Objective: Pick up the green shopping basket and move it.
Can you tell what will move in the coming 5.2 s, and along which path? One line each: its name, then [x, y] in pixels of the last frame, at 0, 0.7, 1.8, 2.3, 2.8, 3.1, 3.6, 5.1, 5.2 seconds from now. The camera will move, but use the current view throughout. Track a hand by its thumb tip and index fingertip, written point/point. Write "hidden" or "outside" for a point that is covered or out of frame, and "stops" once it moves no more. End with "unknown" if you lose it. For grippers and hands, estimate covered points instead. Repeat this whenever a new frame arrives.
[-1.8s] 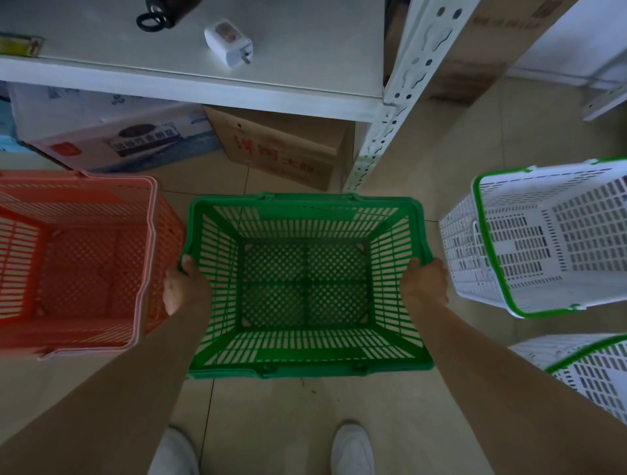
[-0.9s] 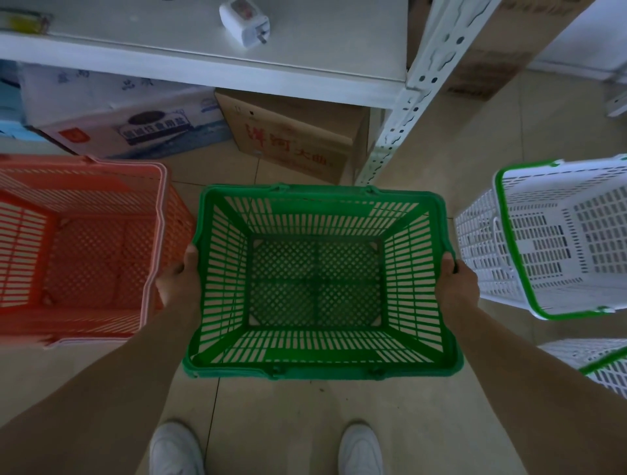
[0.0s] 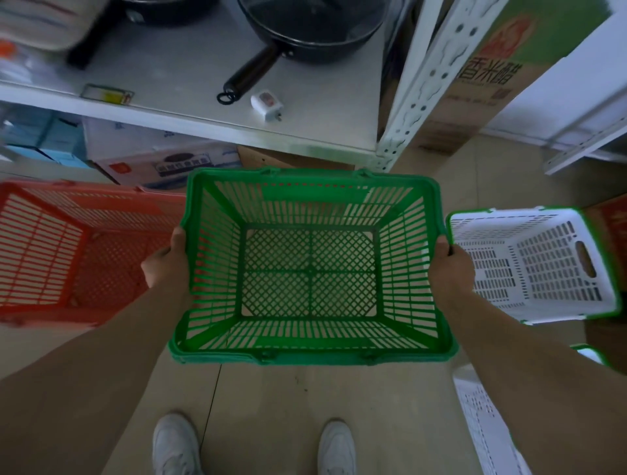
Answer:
green shopping basket: [312, 268] [212, 255] [30, 240] [44, 245] [55, 249] [73, 256] [94, 258] [215, 273] [228, 274]
red shopping basket: [103, 257] [103, 257] [103, 257] [103, 257] [103, 257] [103, 257] [103, 257] [244, 288] [253, 289]
left hand: [178, 225]/[189, 257] outside/[0, 218] outside unknown
right hand: [446, 235]/[435, 260] [405, 190]/[398, 223] unknown

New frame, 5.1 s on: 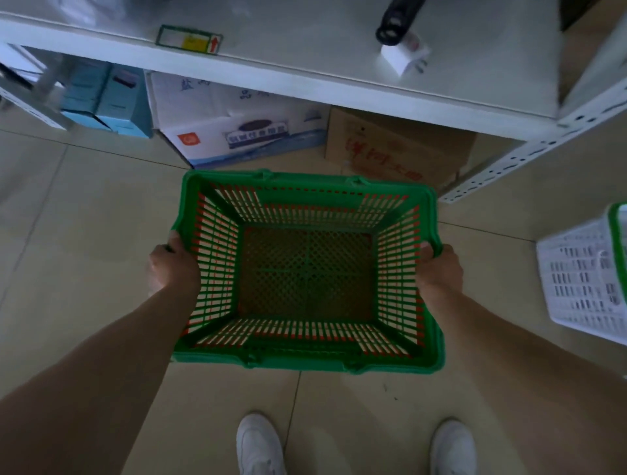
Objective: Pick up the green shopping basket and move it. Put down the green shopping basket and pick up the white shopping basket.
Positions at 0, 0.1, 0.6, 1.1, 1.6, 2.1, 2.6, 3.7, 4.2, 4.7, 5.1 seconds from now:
green shopping basket: [309, 272] [325, 274] [392, 279] [426, 282] [448, 287] outside stops
red shopping basket: [309, 274] [322, 275] [373, 280] [394, 281] [403, 284] [407, 264] stops
left hand: [172, 230]/[181, 256] [193, 226]/[200, 254] [279, 216]/[274, 248] [320, 214]/[310, 242] [340, 219]/[326, 245] [384, 218]/[359, 205] [533, 280]/[536, 290] outside outside outside outside
right hand: [430, 242]/[432, 254] [450, 247]/[449, 259] [529, 268]/[522, 280] [568, 277]/[557, 292] [593, 281]/[581, 294] [602, 284]/[620, 280] outside/[615, 299] outside outside outside outside

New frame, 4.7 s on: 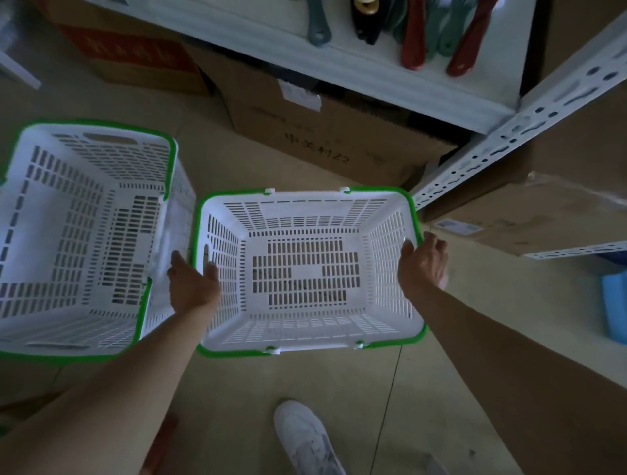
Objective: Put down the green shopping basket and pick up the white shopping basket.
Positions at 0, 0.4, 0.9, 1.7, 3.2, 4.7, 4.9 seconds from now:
white shopping basket with green handles: [309, 271] [311, 271] [312, 283] [304, 279] outside outside outside
left hand: [210, 260]/[173, 251] [209, 257]/[189, 262] [196, 265]/[209, 291] [142, 253]/[170, 284] outside outside outside
right hand: [410, 240]/[425, 237] [409, 248]/[422, 250] [422, 242]/[416, 262] [453, 216]/[446, 242] outside/[127, 314] outside outside

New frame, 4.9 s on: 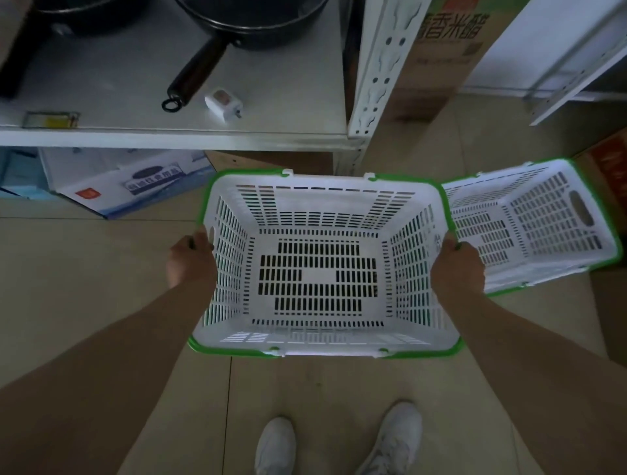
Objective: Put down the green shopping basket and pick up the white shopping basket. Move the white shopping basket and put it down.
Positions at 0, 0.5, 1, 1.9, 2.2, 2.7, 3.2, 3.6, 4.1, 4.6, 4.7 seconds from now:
white shopping basket with green handles: [322, 268] [323, 271] [319, 272] [308, 277] stops
left hand: [198, 226]/[212, 253] [209, 237]/[219, 262] [213, 243]/[221, 262] [215, 245]/[197, 240] [244, 235]/[231, 232] [308, 236]/[319, 250] [381, 234]/[392, 249] [446, 227]/[455, 243] [486, 229]/[500, 241] [472, 213]/[440, 222] [467, 212]/[434, 223]
right hand: [456, 231]/[447, 255] [433, 244]/[431, 267] [425, 245]/[427, 270] [420, 247]/[443, 256] [411, 234]/[428, 245] [376, 231]/[377, 262] [399, 227]/[395, 257] [457, 223]/[456, 246] [530, 212]/[529, 239] [563, 199]/[557, 223] [569, 198]/[568, 220]

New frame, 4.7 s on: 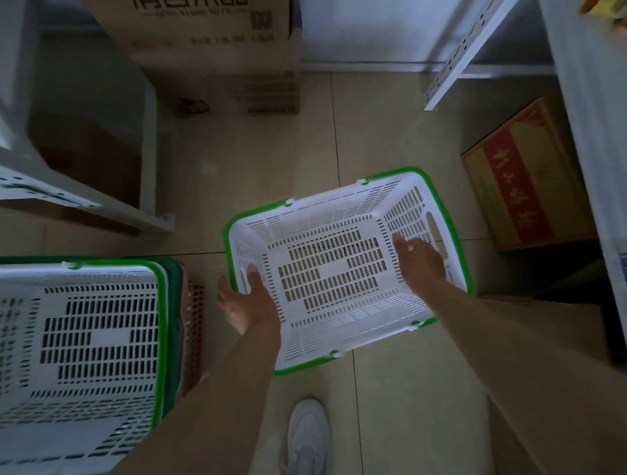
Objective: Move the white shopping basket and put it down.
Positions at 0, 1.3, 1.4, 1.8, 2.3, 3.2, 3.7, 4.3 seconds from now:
white shopping basket with green handles: [343, 268] [338, 280] [337, 281] [346, 277] [353, 279] [309, 299] [67, 370] outside
left hand: [248, 265]/[219, 276] [228, 272]/[246, 292] [226, 273]/[244, 293] [226, 258]/[244, 281] [206, 242]/[227, 273] [13, 220]/[62, 277] outside outside
right hand: [400, 232]/[404, 259] [439, 228]/[432, 253] [439, 231]/[432, 256] [461, 228]/[448, 259] [502, 226]/[499, 253] outside/[587, 261] [418, 214]/[429, 276] [58, 287]/[136, 361]

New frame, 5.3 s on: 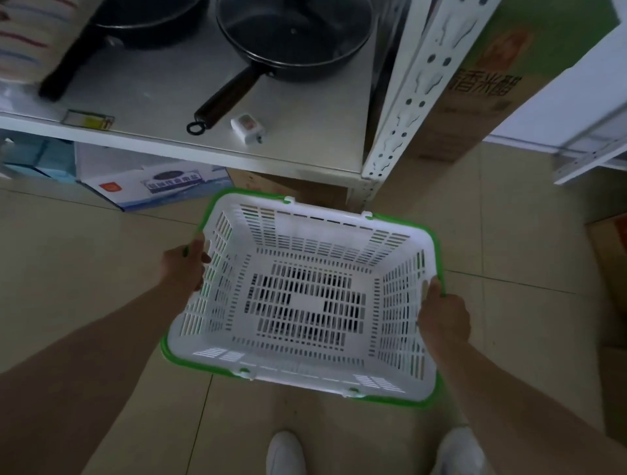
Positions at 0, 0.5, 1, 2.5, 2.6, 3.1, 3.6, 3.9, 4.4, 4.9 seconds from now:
green shopping basket: hidden hidden hidden [328, 325] [339, 329] [406, 329] [455, 295] [453, 266] [436, 234] [428, 220]
white shopping basket with green handles: hidden hidden hidden [333, 321] [345, 325] [424, 323] [483, 287] [483, 256] [462, 219] [450, 204]
white shopping basket with green handles: [308, 299] [311, 302] [311, 302] [341, 318] [355, 322] [453, 317] [528, 278] [529, 244] [500, 200] [483, 182]
left hand: [203, 234]/[209, 261] [214, 247]/[221, 270] [217, 258]/[214, 261] [249, 283]/[251, 304] [264, 286]/[264, 307] [360, 275]/[354, 298] [426, 226]/[419, 256] [443, 185]/[421, 213] [426, 146]/[403, 168] [408, 138]/[398, 152]
right hand: [439, 277]/[429, 312] [425, 287]/[415, 321] [421, 298]/[434, 320] [433, 298]/[444, 327] [449, 302]/[460, 331] [552, 299]/[568, 331] outside outside [589, 193]/[588, 221] [564, 173]/[564, 196]

